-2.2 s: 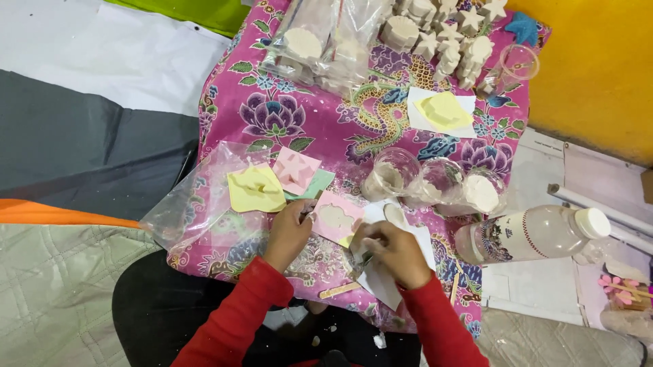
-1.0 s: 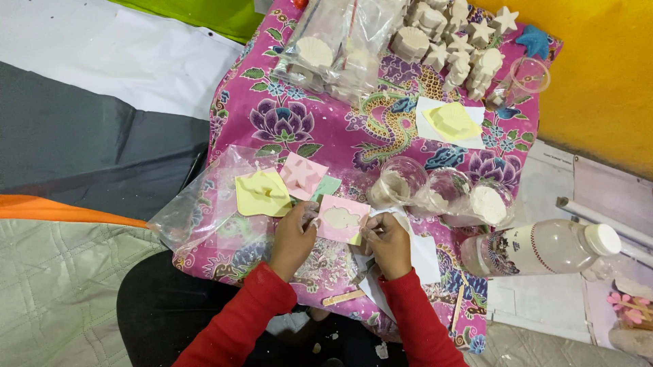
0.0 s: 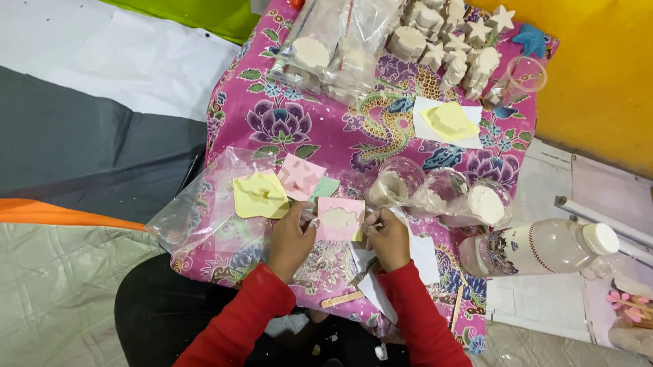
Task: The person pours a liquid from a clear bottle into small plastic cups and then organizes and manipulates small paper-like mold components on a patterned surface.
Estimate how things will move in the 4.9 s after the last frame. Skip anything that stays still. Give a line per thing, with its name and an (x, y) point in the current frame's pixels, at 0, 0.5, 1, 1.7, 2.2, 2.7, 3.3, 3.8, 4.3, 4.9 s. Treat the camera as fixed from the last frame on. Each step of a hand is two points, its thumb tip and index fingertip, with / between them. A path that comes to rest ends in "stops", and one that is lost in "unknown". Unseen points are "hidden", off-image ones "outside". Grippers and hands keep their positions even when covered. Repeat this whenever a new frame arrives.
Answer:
white paper sheet: (384, 287) (384, 287) (384, 287) (384, 287) (393, 285) (389, 287) (360, 277) (340, 264) outside (356, 291)
left hand: (317, 225)/(312, 207) (318, 224)/(313, 207) (316, 222)/(316, 209) (318, 227)/(319, 206) (315, 227)/(322, 203) (318, 222)/(321, 201) (317, 224)/(323, 204) (319, 225)/(326, 205) (325, 228)/(328, 206) (317, 240)/(327, 202)
right hand: (364, 226)/(369, 225) (365, 227)/(367, 222) (355, 242)/(360, 236) (406, 288)/(426, 246) (408, 288)/(419, 233) (408, 280)/(419, 252) (423, 244)/(426, 238) (413, 228)/(406, 216) (394, 258)/(399, 248) (415, 243)/(410, 229)

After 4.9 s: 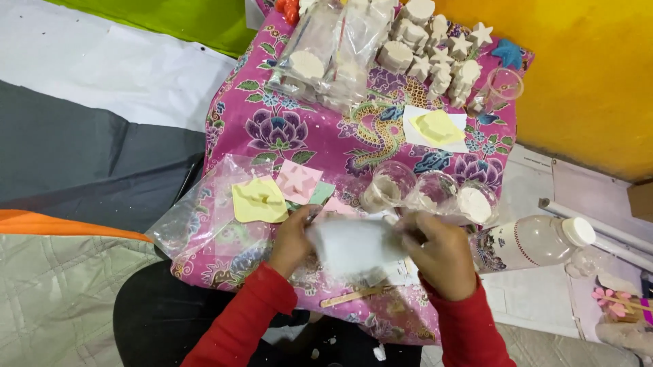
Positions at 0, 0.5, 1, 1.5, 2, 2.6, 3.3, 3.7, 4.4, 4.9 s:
white paper sheet: (357, 246) (357, 317) (345, 309) (377, 235) (367, 245) (374, 237) (359, 242) (351, 289) (375, 227) (358, 259)
left hand: (311, 244)/(320, 208) (312, 233)/(319, 208) (312, 234)/(319, 211) (313, 235)/(318, 211) (317, 231)/(318, 210) (312, 238)/(318, 211) (305, 254)/(318, 209) (315, 236)/(317, 209) stops
right hand: (404, 240)/(399, 227) (388, 279)/(395, 270) (389, 295)/(397, 282) (401, 247)/(401, 239) (405, 242)/(408, 235) (409, 243)/(403, 229) (389, 265)/(377, 240) (395, 285)/(388, 262) (406, 245)/(402, 226) (407, 261)/(403, 240)

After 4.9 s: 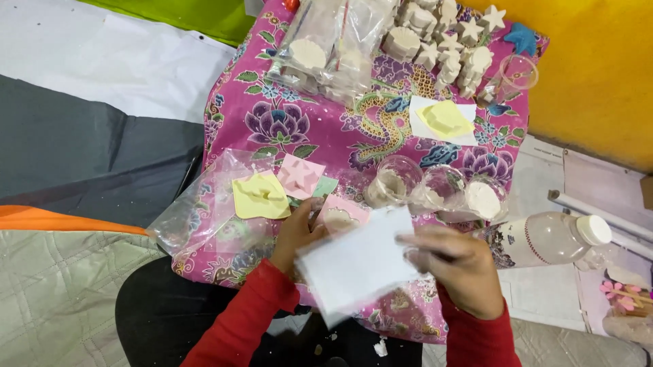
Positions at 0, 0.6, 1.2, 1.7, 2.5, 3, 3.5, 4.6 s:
white paper sheet: (359, 263) (368, 245) (391, 225) (352, 264) (350, 311) (340, 305) (394, 218) (370, 239)
right hand: (414, 258)/(409, 237) (413, 250)/(401, 228) (426, 232)/(415, 220) (404, 259)/(391, 242) (398, 286)/(387, 270) (397, 283)/(384, 268) (421, 233)/(404, 216) (411, 249)/(399, 227)

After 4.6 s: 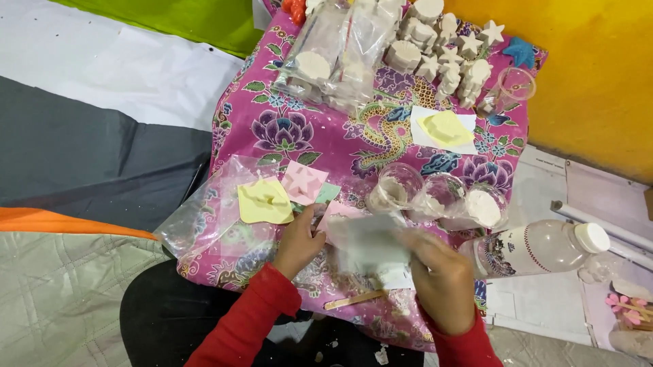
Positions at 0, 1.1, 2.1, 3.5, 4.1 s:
white paper sheet: (369, 243) (364, 249) (342, 319) (358, 259) (366, 236)
right hand: (409, 252)/(397, 230) (411, 256)/(396, 237) (388, 303)/(381, 285) (404, 271)/(387, 250) (400, 257)/(390, 232)

